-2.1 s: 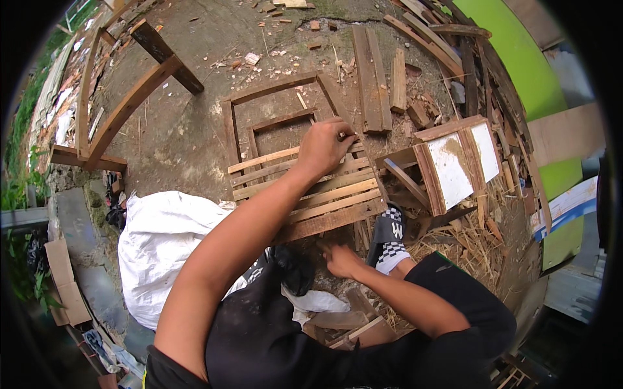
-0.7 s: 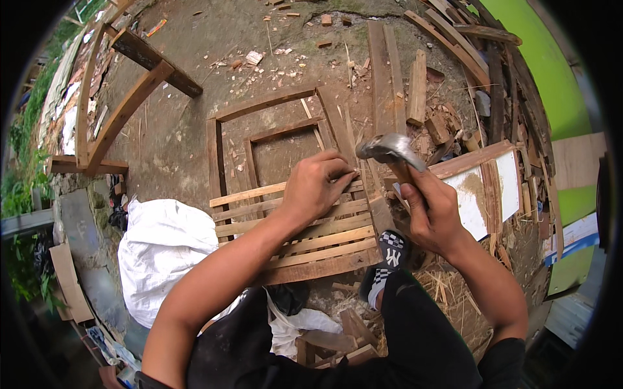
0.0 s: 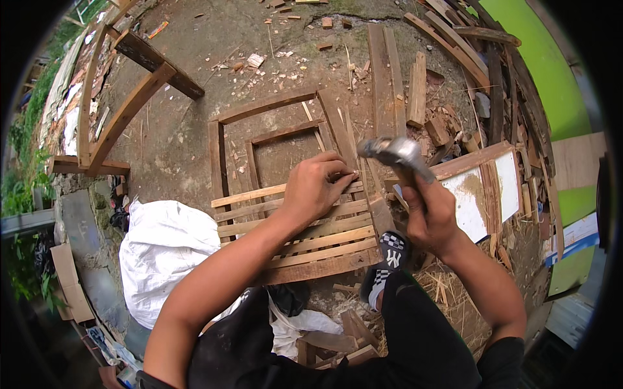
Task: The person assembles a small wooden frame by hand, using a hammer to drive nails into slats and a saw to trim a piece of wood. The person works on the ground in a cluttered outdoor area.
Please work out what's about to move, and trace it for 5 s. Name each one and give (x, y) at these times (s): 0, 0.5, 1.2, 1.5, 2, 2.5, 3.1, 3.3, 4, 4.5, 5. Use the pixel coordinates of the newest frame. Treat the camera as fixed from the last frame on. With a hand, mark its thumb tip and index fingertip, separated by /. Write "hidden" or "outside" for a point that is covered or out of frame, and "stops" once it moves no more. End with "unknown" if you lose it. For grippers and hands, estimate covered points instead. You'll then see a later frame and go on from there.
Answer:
claw hammer with wooden handle: (405, 172) (402, 168) (396, 182) (402, 180) (401, 181) (390, 183) (390, 181) (403, 185) (412, 175) (382, 188) (392, 176)
left hand: (351, 177)/(347, 173) (344, 169)/(345, 165) (359, 158)/(337, 140) (346, 176)/(323, 132) (345, 182)/(327, 139) (346, 184)/(329, 139) (348, 183)/(337, 146) stops
right hand: (400, 190)/(398, 152) (407, 184)/(405, 162) (401, 198)/(393, 163) (407, 198)/(403, 168) (406, 197)/(400, 165) (397, 197)/(389, 163) (397, 196)/(389, 161) (399, 199)/(392, 163) (405, 192)/(407, 149) (398, 202)/(391, 169) (400, 191)/(393, 150)

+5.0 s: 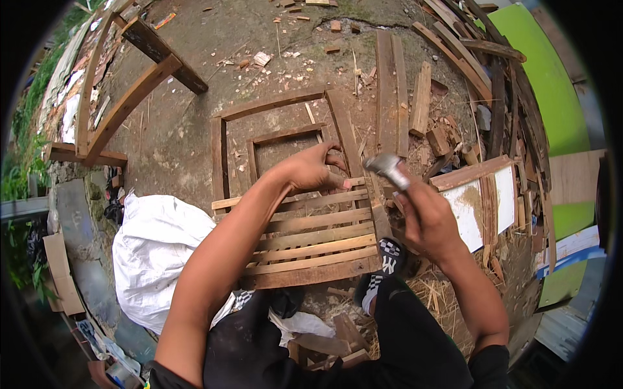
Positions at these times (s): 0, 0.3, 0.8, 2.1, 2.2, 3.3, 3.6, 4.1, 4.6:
slatted wooden frame: (291, 193) (287, 194) (286, 193) (285, 193) (287, 195) (278, 196) (278, 196) (288, 193) (272, 163)
claw hammer with wooden handle: (395, 185) (386, 190) (417, 185) (395, 208) (380, 191) (364, 199) (350, 203) (385, 168) (373, 131)
left hand: (352, 186)/(338, 147) (349, 192)/(341, 153) (347, 186)/(336, 148) (343, 186)/(339, 153) (343, 186)/(338, 154) (210, 209)/(211, 202) (221, 205)/(222, 204) (219, 201)/(235, 200) (192, 176)/(216, 179)
right hand: (401, 199)/(399, 159) (401, 205)/(397, 171) (406, 202)/(414, 166) (394, 211)/(395, 179) (393, 208)/(389, 174) (376, 209)/(374, 191) (368, 209)/(366, 188) (383, 170)/(390, 162) (366, 129)/(370, 130)

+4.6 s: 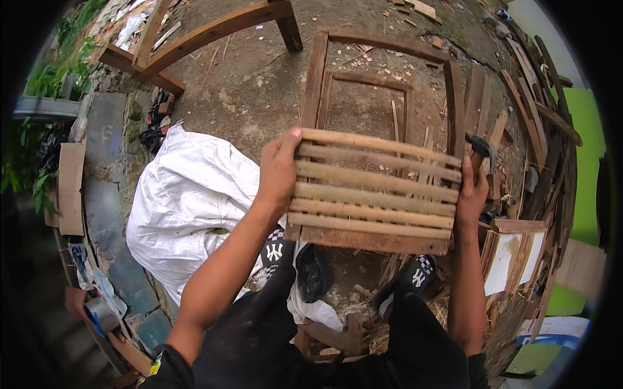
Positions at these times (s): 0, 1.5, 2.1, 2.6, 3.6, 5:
slatted wooden frame: (378, 151) (368, 108) stops
claw hammer with wooden handle: (478, 163) (405, 221) (410, 226) stops
small metal nail: hidden hidden hidden (367, 234) (380, 217) (374, 223)
left hand: (294, 130)/(316, 144) (339, 231)/(337, 228) (342, 242)/(340, 238) (352, 235)/(350, 231) (365, 215)/(364, 220) (368, 222)/(366, 224)
right hand: (465, 157)/(460, 157) (399, 224)/(405, 215) (370, 256)/(364, 246) (371, 236)/(370, 233) (385, 220)/(382, 215) (379, 223)/(378, 222)

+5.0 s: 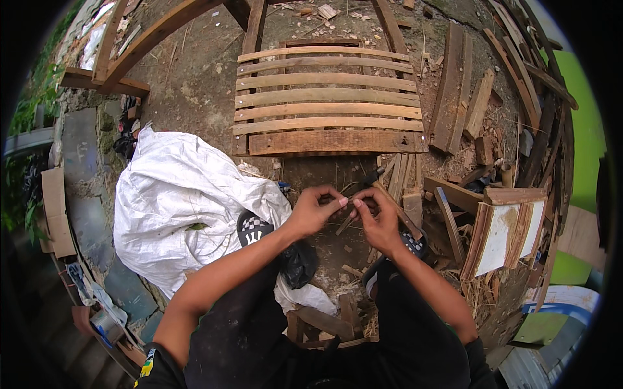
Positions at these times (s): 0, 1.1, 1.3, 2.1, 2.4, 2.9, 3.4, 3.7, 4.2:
slatted wooden frame: (327, 74) (333, 69) (335, 70) (327, 120) (334, 117) (316, 119) stops
small metal nail: (350, 201) (437, 98) (433, 100) (439, 160) (289, 160) (252, 142) (250, 136) (247, 137) (247, 140)
left hand: (344, 200)/(343, 202) (237, 53)/(253, 54) (247, 55)/(259, 50) (238, 135)/(257, 124) (240, 137)/(257, 120) (244, 141)/(255, 124) stops
right hand: (356, 201)/(355, 200) (442, 95)/(438, 93) (439, 100)/(433, 97) (454, 162)/(456, 154) (301, 161)/(293, 153) (266, 146)/(253, 139) (264, 140)/(251, 135) (262, 142)/(249, 136) (263, 144)/(249, 140)

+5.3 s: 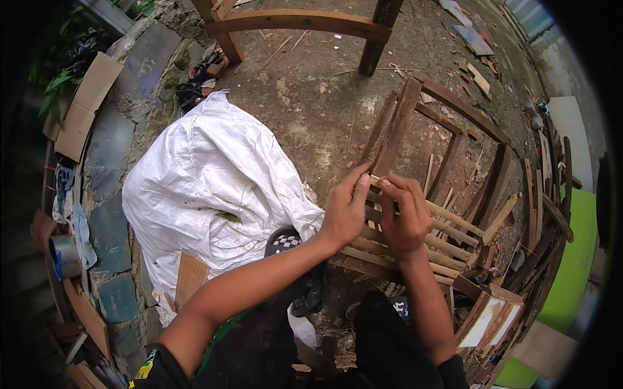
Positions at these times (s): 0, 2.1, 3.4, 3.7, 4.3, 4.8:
claw hammer with wooden handle: hidden hidden hidden (397, 288) (437, 199) (420, 192)
small metal nail: (380, 181) (382, 180) (354, 149) (355, 150) (381, 166) (383, 165)
left hand: (366, 176)/(368, 163) (373, 184)/(372, 179) (358, 150)/(351, 149) (359, 151)/(353, 152) (375, 169)/(370, 169) (379, 170)/(376, 166)
right hand: (386, 190)/(388, 182) (391, 193)/(394, 180) (393, 278)/(400, 267) (394, 301)/(403, 283) (431, 221)/(438, 178) (419, 213)/(417, 174)

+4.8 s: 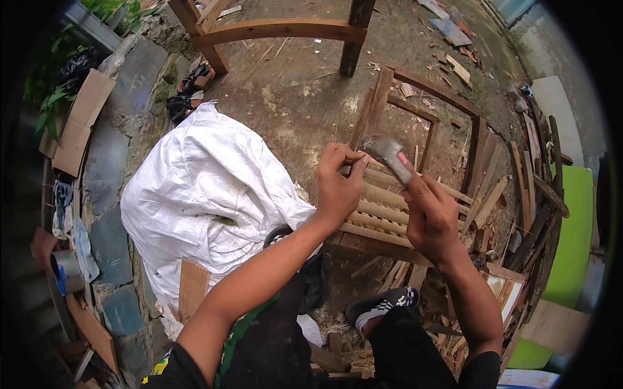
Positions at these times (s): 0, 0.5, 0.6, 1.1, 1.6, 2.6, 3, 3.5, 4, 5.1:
claw hammer with wooden handle: (401, 175) (399, 177) (405, 174) (397, 180) (413, 191) (414, 184) (412, 182) (381, 182) (432, 178) (416, 197)
left hand: (363, 161)/(360, 158) (364, 163)/(358, 161) (364, 162)/(358, 159) (368, 170)/(356, 154) (369, 170)/(356, 150) (367, 168)/(357, 153) (370, 171)/(358, 153) (368, 177)/(366, 168) (374, 172)/(370, 167) (378, 197)/(357, 154)
right hand: (404, 196)/(396, 157) (407, 198)/(398, 160) (409, 196)/(406, 157) (406, 201)/(396, 166) (408, 206)/(404, 171) (413, 205)/(416, 174) (411, 202)/(412, 168) (402, 209)/(391, 175) (419, 203)/(423, 175) (414, 223)/(416, 192)

